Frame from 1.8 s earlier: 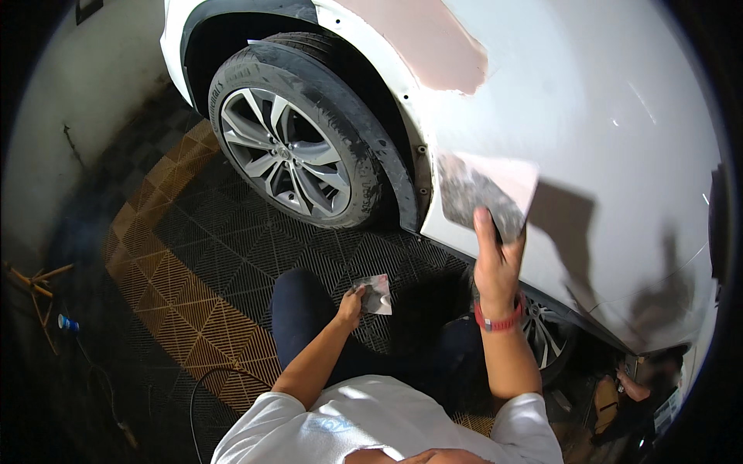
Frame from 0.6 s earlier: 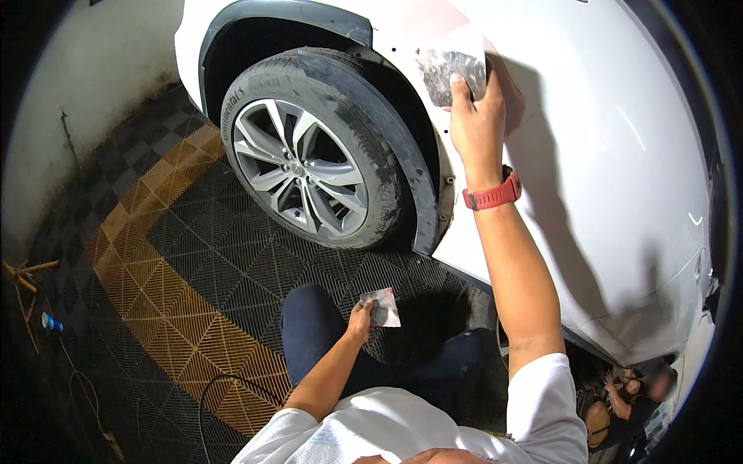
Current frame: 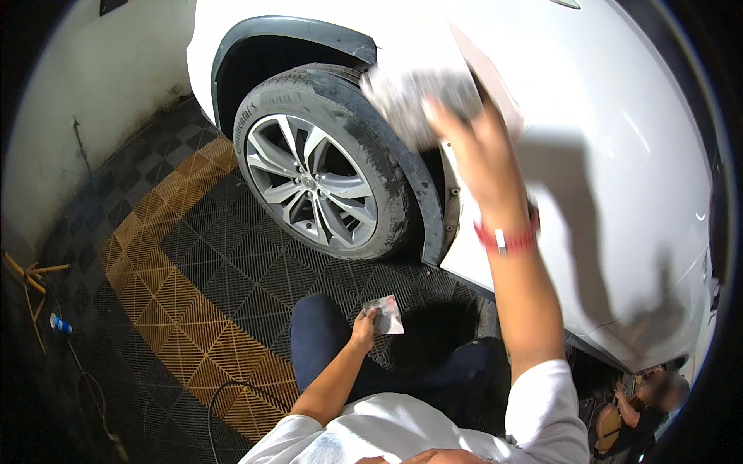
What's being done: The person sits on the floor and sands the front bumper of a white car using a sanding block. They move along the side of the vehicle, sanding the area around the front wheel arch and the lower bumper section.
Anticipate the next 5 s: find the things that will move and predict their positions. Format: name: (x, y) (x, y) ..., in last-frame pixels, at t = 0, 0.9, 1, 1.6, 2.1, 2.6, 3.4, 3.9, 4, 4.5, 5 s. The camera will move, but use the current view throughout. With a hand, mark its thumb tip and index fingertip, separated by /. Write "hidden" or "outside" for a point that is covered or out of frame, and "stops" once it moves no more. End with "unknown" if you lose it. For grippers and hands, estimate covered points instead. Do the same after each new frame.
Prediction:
metal filler spreader: (383, 316) (403, 308) (400, 310) (391, 319) (392, 315) (394, 313) (396, 314) (392, 314) (391, 323) (409, 306) (419, 290)
metal filler spreader: (420, 90) (451, 325) (450, 324) (497, 188) (466, 88) (413, 25) (421, 16) (442, 279) (444, 319) (445, 322) (462, 312)
left hand: (373, 309)/(379, 305) (395, 297)/(397, 291) (391, 299)/(393, 293) (382, 309)/(388, 306) (383, 305)/(389, 304) (384, 305)/(390, 303) (387, 305)/(393, 302) (384, 302)/(398, 299) (386, 306)/(401, 303) (399, 295)/(391, 289) (407, 280)/(405, 271)
right hand: (431, 106)/(425, 88) (446, 337)/(443, 319) (450, 335)/(447, 316) (497, 195)/(507, 178) (469, 93)/(474, 81) (418, 23)/(422, 1) (433, 2)/outside (455, 270)/(456, 241) (451, 314)/(448, 293) (441, 341)/(430, 331) (463, 327)/(458, 303)

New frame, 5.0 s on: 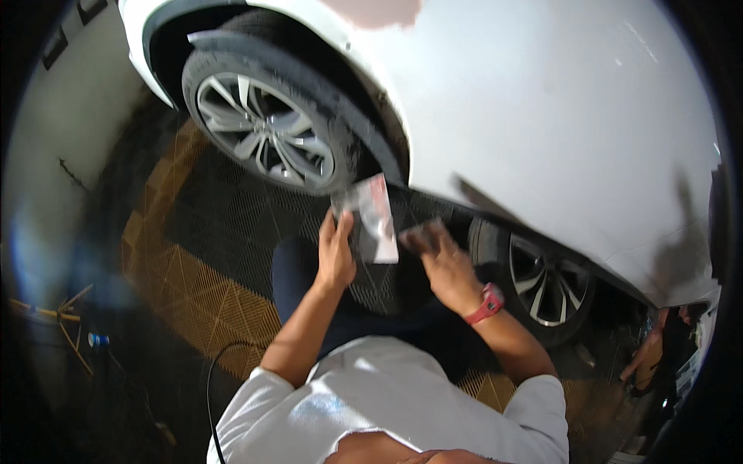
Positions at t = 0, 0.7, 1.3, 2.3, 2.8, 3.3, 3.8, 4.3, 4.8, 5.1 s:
metal filler spreader: (368, 219) (344, 219) (384, 249) stops
metal filler spreader: (424, 238) (486, 215) outside outside outside outside outside outside outside outside
left hand: (347, 211)/(351, 201) (331, 220)/(337, 213) (368, 243)/(371, 244) (372, 239)/(376, 238) (372, 238)/(377, 236) (373, 241)/(376, 242) stops
right hand: (429, 255)/(415, 228) (497, 225)/(489, 194) (522, 26)/(472, 11) (506, 5)/(452, 1) outside/(441, 0) (511, 3)/outside outside outside outside outside

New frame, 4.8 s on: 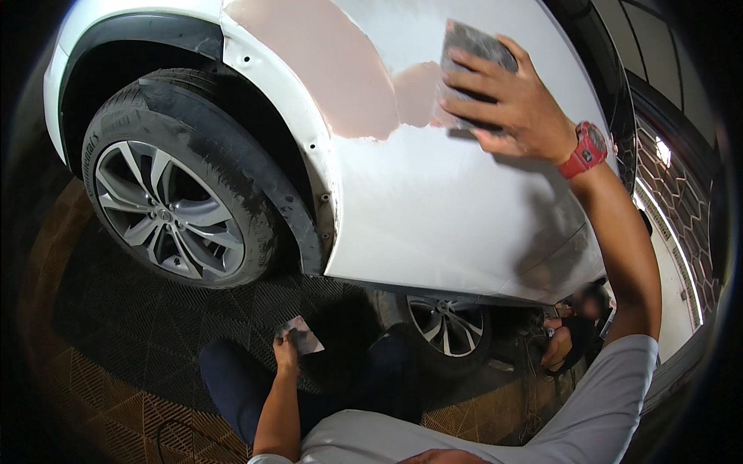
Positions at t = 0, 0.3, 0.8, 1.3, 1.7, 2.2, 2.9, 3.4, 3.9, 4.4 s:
metal filler spreader: (301, 335) (299, 337) (294, 333) (320, 301) (311, 293) (312, 348) (308, 340) stops
metal filler spreader: (475, 77) (428, 67) (484, 131) (387, 310) (389, 307) (460, 116) (440, 98) (459, 96) (432, 92) (466, 79)
left hand: (285, 330)/(287, 329) (284, 332)/(283, 332) (278, 329)/(276, 325) (301, 301)/(301, 290) (293, 303)/(287, 291) (299, 342)/(293, 341) (294, 335)/(291, 333) stops
right hand: (482, 124)/(449, 104) (442, 105)/(417, 77) (473, 173)/(453, 151) (383, 337)/(372, 314) (390, 335)/(380, 320) (461, 162)/(439, 146) (446, 141)/(422, 136) (464, 141)/(443, 138) (447, 130)/(422, 129) (479, 129)/(447, 119)

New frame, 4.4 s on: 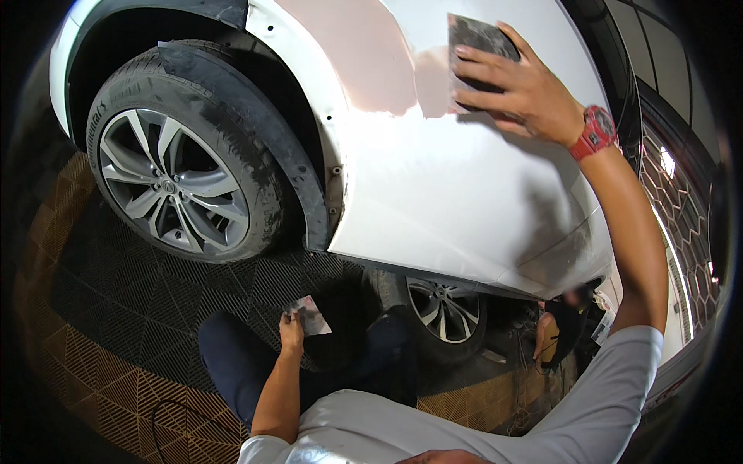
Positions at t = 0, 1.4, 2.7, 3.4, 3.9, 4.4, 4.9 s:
metal filler spreader: (308, 317) (305, 317) (331, 259) (307, 322) (304, 315) stops
metal filler spreader: (482, 63) (438, 32) (421, 259) (468, 96) (470, 88) (473, 90) (452, 87)
left hand: (294, 310)/(287, 311) (293, 310)/(284, 310) (316, 264)/(310, 253) (294, 314)/(290, 314) stops
right hand: (491, 112)/(461, 98) (454, 76)/(426, 37) (406, 295)/(399, 268) (471, 141)/(444, 128) (476, 135)/(452, 123) (467, 129)/(447, 122) (459, 125)/(434, 119)

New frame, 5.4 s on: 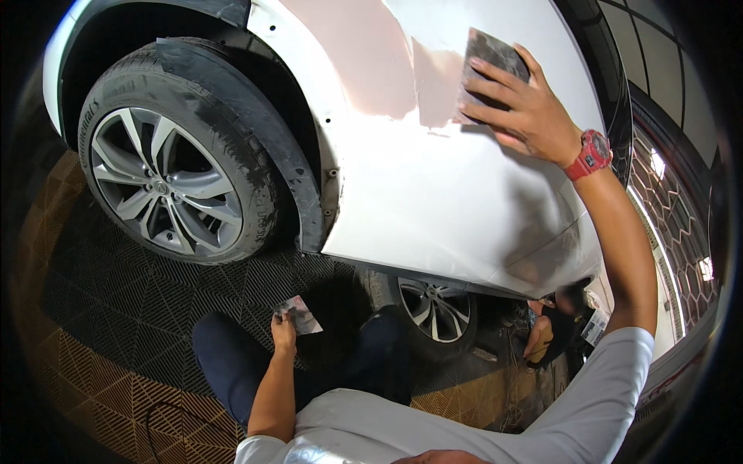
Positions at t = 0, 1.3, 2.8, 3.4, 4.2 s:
metal filler spreader: (297, 316) (297, 318) (300, 293) (294, 321) (295, 323)
metal filler spreader: (492, 77) (467, 66) (415, 272) (483, 61) (462, 101)
left hand: (285, 310)/(280, 310) (285, 312)/(280, 311) (288, 287)/(291, 280) (282, 314)/(284, 313) (283, 314)/(283, 314)
right hand: (497, 130)/(468, 110) (470, 102)/(444, 76) (412, 286)/(409, 260) (460, 84)/(459, 48) (443, 128)/(432, 103)

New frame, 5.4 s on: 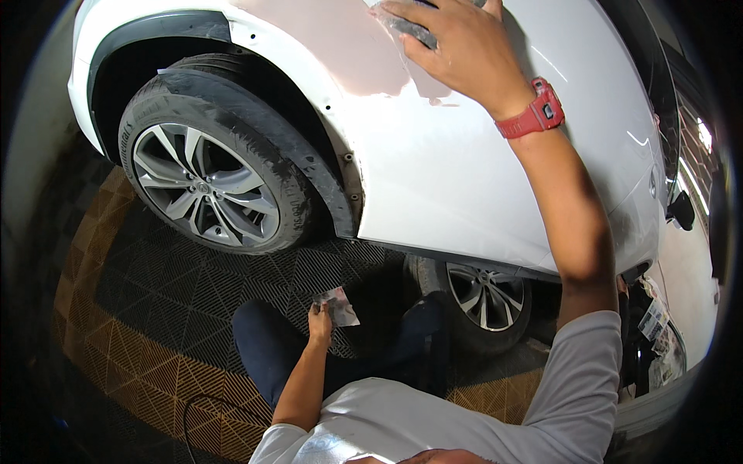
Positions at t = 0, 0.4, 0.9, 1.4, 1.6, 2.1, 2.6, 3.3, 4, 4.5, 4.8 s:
metal filler spreader: (337, 307) (337, 308) (332, 292) (347, 248) (346, 278) (351, 304) (348, 305) (342, 307) (341, 300) (338, 304) (334, 297)
metal filler spreader: (416, 17) (467, 69) (483, 111) (454, 237) (504, 117) (452, 62) (510, 34) (501, 104) (384, 307) stops
left hand: (325, 300)/(316, 302) (325, 300)/(319, 301) (319, 287)/(313, 285) (329, 248)/(332, 236) (329, 276)/(334, 270) (339, 298)/(337, 295) (336, 297)/(330, 297) (329, 300)/(326, 301) (333, 292)/(315, 288) (328, 296)/(325, 290) (330, 290)/(305, 287)
right hand: (413, 32)/(406, 10) (450, 104)/(434, 81) (461, 149)/(447, 128) (449, 271)/(435, 257) (493, 170)/(466, 155) (465, 107)/(436, 99) (511, 71)/(478, 46) (486, 137)/(475, 106) (387, 328)/(375, 322) (397, 312)/(383, 294) (394, 313)/(384, 292)

